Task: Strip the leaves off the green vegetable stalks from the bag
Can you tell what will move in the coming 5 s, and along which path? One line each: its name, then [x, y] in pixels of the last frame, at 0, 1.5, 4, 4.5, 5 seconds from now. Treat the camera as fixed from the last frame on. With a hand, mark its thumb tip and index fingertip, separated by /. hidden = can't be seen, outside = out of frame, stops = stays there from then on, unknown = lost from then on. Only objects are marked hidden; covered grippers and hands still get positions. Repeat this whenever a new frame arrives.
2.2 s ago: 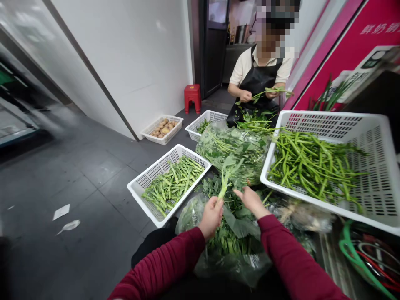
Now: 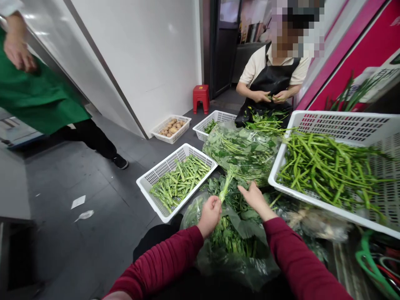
green vegetable stalk: [226, 184] [233, 193] hidden hidden hidden
left hand: [222, 200]/[221, 204] [227, 200]/[232, 208] [240, 250]/[239, 249] [268, 292]/[272, 291] unknown

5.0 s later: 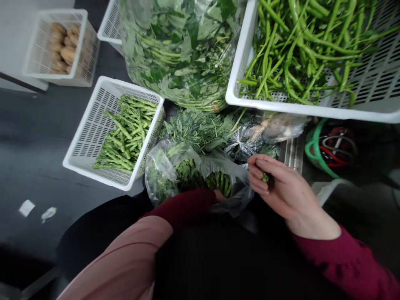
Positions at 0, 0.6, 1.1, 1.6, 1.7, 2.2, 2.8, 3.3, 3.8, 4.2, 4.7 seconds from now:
green vegetable stalk: hidden hidden outside [208, 287] [179, 276] [171, 261] [154, 246] [155, 238] [127, 235] [138, 243] [148, 261]
green vegetable stalk: hidden hidden hidden hidden outside [140, 297] [132, 266] [133, 250] [100, 231] [110, 249] [90, 280]
right hand: [257, 164]/[251, 162] [194, 233]/[192, 216] outside [178, 270]/[177, 266] [175, 276]/[181, 284] [164, 258]/[176, 253] [162, 262]/[170, 240] [170, 249]/[184, 237] [172, 175]/[185, 174] [146, 217]/[151, 219] [145, 244]/[164, 247]

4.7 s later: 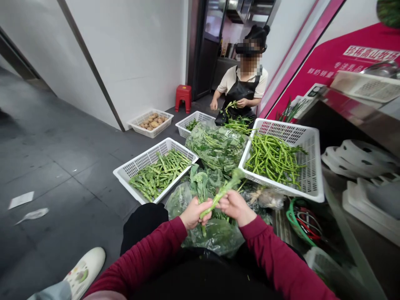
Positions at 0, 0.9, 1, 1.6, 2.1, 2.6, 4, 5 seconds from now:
green vegetable stalk: [220, 195] [218, 189] [216, 186] [215, 189] [218, 192] [211, 188] [200, 189] hidden
green vegetable stalk: [201, 192] [198, 187] [196, 186] [195, 187] [196, 189] [194, 190] [187, 189] [194, 216]
left hand: [213, 201]/[217, 209] [211, 196]/[212, 205] [210, 196]/[209, 207] [202, 205]/[205, 196] [210, 204]/[210, 207] [209, 195]/[209, 200] [199, 196]/[196, 202] [201, 215]/[201, 207]
right hand: [214, 196]/[221, 200] [217, 187]/[221, 194] [210, 195]/[213, 199] [214, 184]/[217, 176] [218, 190]/[217, 193] [219, 191]/[218, 195] [192, 220]/[188, 221] unknown

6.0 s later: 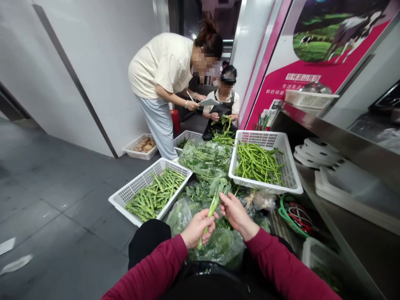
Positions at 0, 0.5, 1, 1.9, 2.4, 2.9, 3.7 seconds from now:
green vegetable stalk: [212, 210] [208, 209] [202, 206] [204, 209] [205, 209] [197, 208] [191, 199]
left hand: [214, 218]/[216, 217] [212, 219]/[212, 218] [204, 207]/[205, 211] [208, 212]/[209, 218] [208, 213]/[209, 219] [195, 204]/[197, 212] [192, 195]/[196, 203]
right hand: [219, 196]/[223, 200] [212, 198]/[217, 201] [208, 237]/[198, 237] [211, 193]/[210, 196] [210, 196]/[212, 203] [200, 220]/[195, 223] [203, 182]/[201, 187]

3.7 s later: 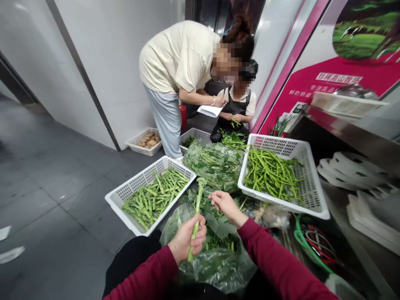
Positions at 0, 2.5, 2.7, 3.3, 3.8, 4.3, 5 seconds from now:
green vegetable stalk: hidden hidden [222, 230] [227, 221] [221, 201] [213, 195] [220, 192]
left hand: [199, 212]/[203, 223] [228, 229]/[225, 226] [222, 226]/[220, 227] [230, 230]/[226, 235] [220, 209]/[217, 217] [211, 198]/[211, 207] [215, 200]/[215, 213]
right hand: [212, 194]/[209, 199] [238, 210]/[234, 211] [228, 236]/[224, 226] [234, 209]/[232, 212] [226, 198]/[230, 204] [219, 207]/[217, 210] [225, 192]/[226, 197]

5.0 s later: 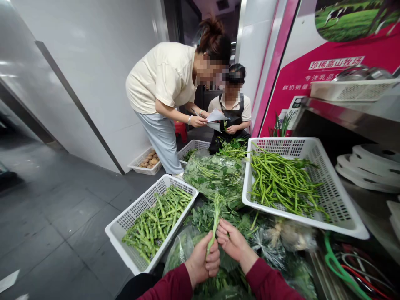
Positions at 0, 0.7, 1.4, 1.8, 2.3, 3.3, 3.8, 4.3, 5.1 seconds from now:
green vegetable stalk: [216, 221] [206, 220] [220, 226] [222, 224] [212, 217] [214, 221] [211, 211] [217, 207] [218, 207]
left hand: [211, 231]/[212, 251] [206, 224]/[210, 236] [217, 231]/[219, 246] [218, 234]/[219, 246] [210, 225]/[213, 237] [218, 234]/[217, 241] [213, 225]/[214, 226] [216, 219]/[217, 220] [218, 220]/[219, 226]
right hand: [221, 221]/[223, 226] [216, 227]/[218, 229] [226, 214]/[228, 221] [230, 213]/[235, 219] [220, 223]/[221, 230] [218, 227]/[217, 234] [232, 218]/[228, 218] [234, 211]/[233, 213] [229, 213]/[234, 223]

